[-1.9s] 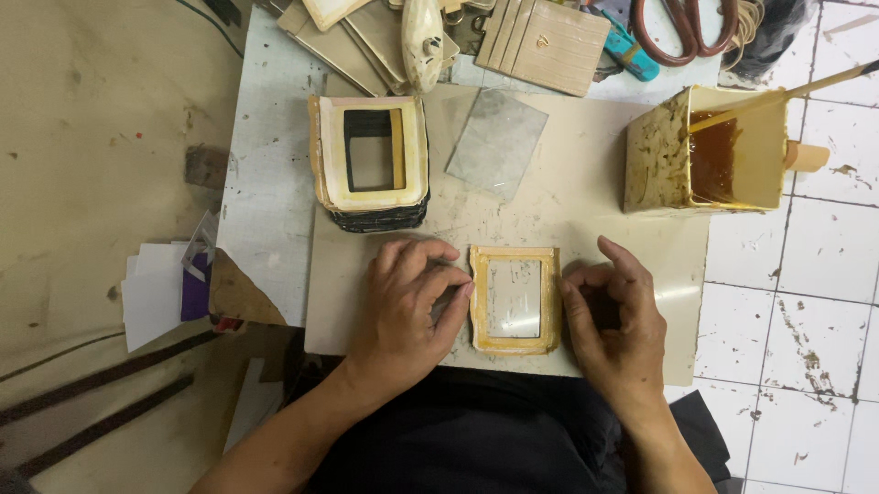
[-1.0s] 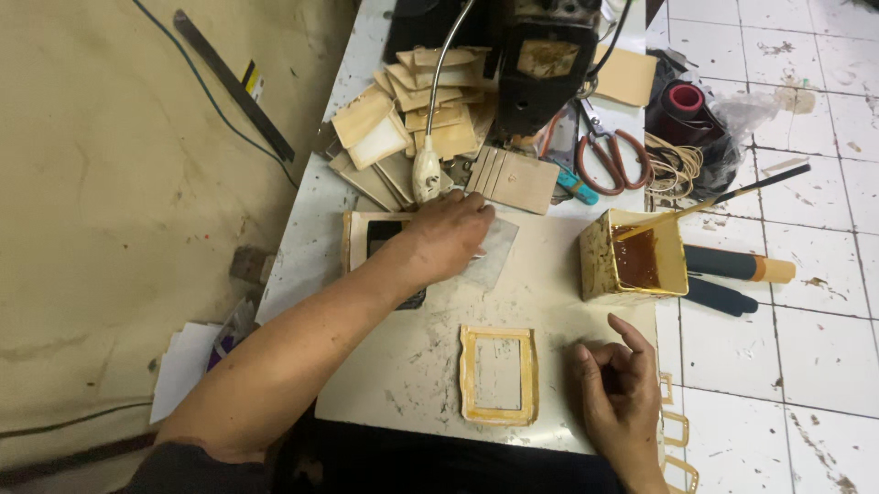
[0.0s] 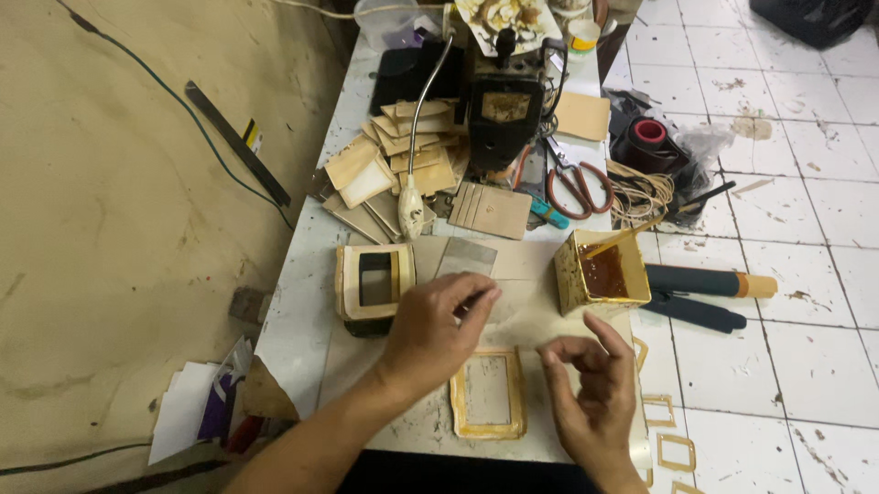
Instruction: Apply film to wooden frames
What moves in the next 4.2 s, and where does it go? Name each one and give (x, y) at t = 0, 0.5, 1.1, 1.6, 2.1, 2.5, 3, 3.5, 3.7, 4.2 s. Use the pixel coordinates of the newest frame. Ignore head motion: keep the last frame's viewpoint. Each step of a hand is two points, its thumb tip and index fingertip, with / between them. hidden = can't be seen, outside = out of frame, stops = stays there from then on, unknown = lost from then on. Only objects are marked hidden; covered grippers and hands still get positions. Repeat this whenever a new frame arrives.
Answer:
clear plastic film sheet: (492, 269) (507, 287) (502, 286) (503, 287) (502, 284) (501, 286) (520, 299) (534, 444) (502, 430) (495, 399)
left hand: (495, 296)/(496, 288) (499, 332)/(507, 309) (501, 336)/(509, 309) (502, 335)/(508, 309) (495, 333)/(506, 307) (505, 337)/(507, 308) (459, 255)/(459, 273) (498, 407)/(497, 440) (478, 432)/(479, 440) (468, 411)/(456, 433)
right hand: (551, 357)/(588, 318) (521, 325)/(559, 279) (520, 330)/(556, 279) (521, 329)/(557, 280) (519, 328)/(554, 280) (520, 326)/(553, 285) (567, 335)/(610, 298) (586, 467)/(642, 419) (545, 481)/(581, 419) (524, 418)/(559, 356)

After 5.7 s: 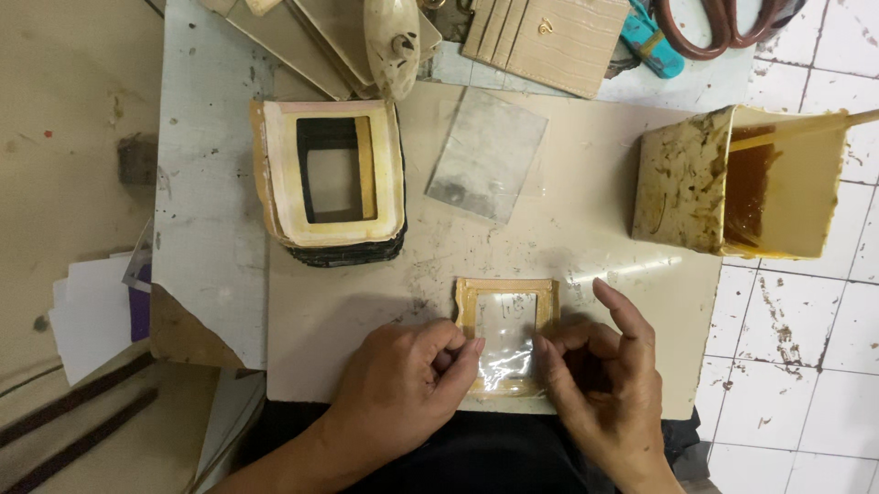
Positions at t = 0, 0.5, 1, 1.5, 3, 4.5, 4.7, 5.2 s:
left hand: (480, 349)/(451, 374) (479, 349)/(449, 374) (481, 348)/(453, 371) (482, 347)/(455, 371) (483, 346)/(454, 369) (437, 381)/(434, 384) (452, 399)/(453, 383) (490, 426)/(498, 394)
right hand: (541, 351)/(601, 282) (543, 350)/(602, 281) (543, 350)/(602, 281) (541, 348)/(600, 280) (540, 344)/(598, 275) (585, 363)/(656, 313) (578, 373)/(644, 322) (543, 378)/(595, 322)

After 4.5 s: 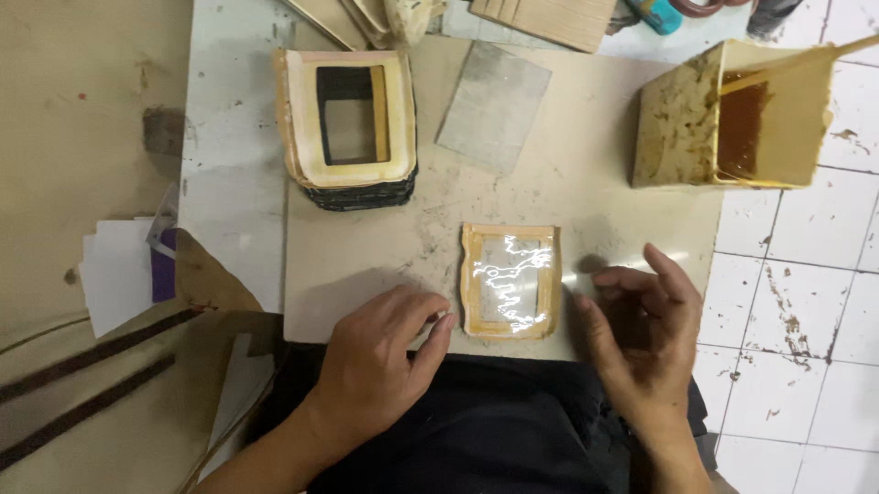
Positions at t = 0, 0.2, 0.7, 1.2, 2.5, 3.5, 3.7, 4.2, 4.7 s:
tan rectangular frame: (510, 280) (510, 280) (510, 280) (510, 280) (510, 280) (510, 280) (510, 280) (516, 302) (521, 246)
clear plastic film sheet: (510, 283) (510, 283) (510, 283) (510, 283) (510, 283) (510, 283) (510, 283) (517, 302) (520, 244)
left hand: (444, 316)/(442, 319) (458, 335)/(460, 318) (495, 363)/(502, 332) (494, 362)/(490, 330) (481, 278)/(471, 254) (381, 238)/(386, 207) (422, 242)/(425, 232) (543, 261)/(528, 263) (400, 233)/(437, 187)
right hand: (586, 307)/(653, 253) (578, 315)/(641, 260) (545, 322)/(595, 262) (539, 318)/(577, 255) (542, 270)/(581, 200) (412, 265)/(443, 149) (431, 208)/(467, 98) (677, 283)/(659, 202) (612, 265)/(635, 213)

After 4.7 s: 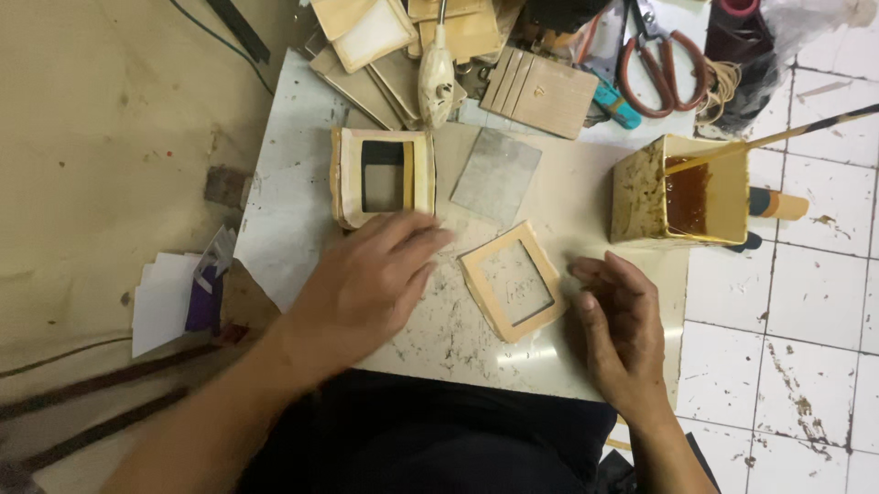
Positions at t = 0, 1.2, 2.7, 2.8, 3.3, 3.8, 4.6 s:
tan rectangular frame: (514, 280) (495, 299) (506, 316) (502, 313) (501, 310) (492, 302) (491, 306)
clear plastic film sheet: (514, 280) (495, 299) (506, 316) (502, 313) (502, 311) (495, 303) (491, 306)
left hand: (419, 266)/(449, 231) (452, 286)/(462, 252) (521, 323)/(513, 275) (521, 314)/(508, 276) (516, 321)/(510, 286) (496, 301)/(493, 274) (500, 303)/(488, 244)
right hand: (590, 303)/(605, 260) (553, 321)/(575, 280) (541, 327)/(575, 272) (534, 330)/(573, 273) (527, 322)/(590, 274) (542, 333)/(610, 267) (536, 318)/(572, 254)

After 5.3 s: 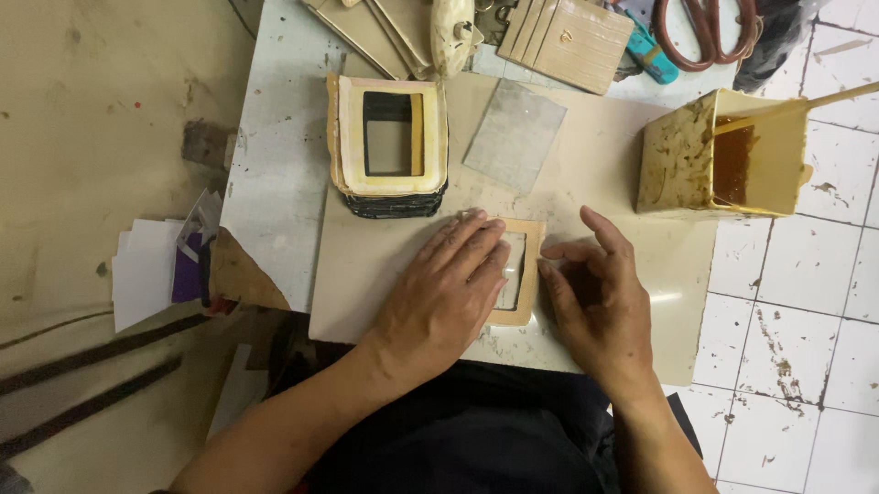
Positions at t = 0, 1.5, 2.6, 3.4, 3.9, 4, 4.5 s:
left hand: (502, 277)/(508, 245) (518, 349)/(518, 319) (512, 347)/(519, 322) (502, 310)/(499, 257) (509, 315)/(502, 254) (502, 315)/(499, 256) (511, 299)/(498, 237)
right hand: (546, 271)/(586, 213) (536, 263)/(553, 203) (524, 287)/(546, 213) (528, 307)/(539, 221) stops

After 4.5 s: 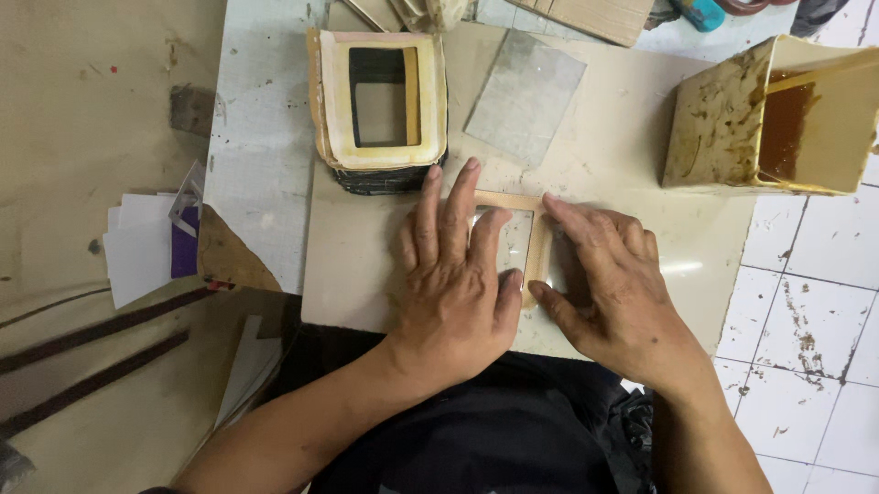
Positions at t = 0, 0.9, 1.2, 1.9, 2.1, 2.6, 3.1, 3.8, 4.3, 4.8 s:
left hand: (517, 282)/(505, 214) (528, 236)/(519, 154) (530, 219)/(521, 137) (529, 243)/(519, 156) (526, 273)/(515, 186) (527, 255)/(521, 170) (533, 357)/(523, 304) (467, 313)/(456, 275) (468, 322)/(460, 289) (483, 334)/(466, 292)
right hand: (538, 291)/(548, 202) (541, 293)/(551, 201) (540, 293)/(553, 199) (540, 293)/(554, 198) (537, 291)/(555, 197) (539, 293)/(555, 198) (541, 243)/(578, 164) (523, 251)/(558, 172) (476, 208)/(483, 137) (467, 226)/(474, 136)

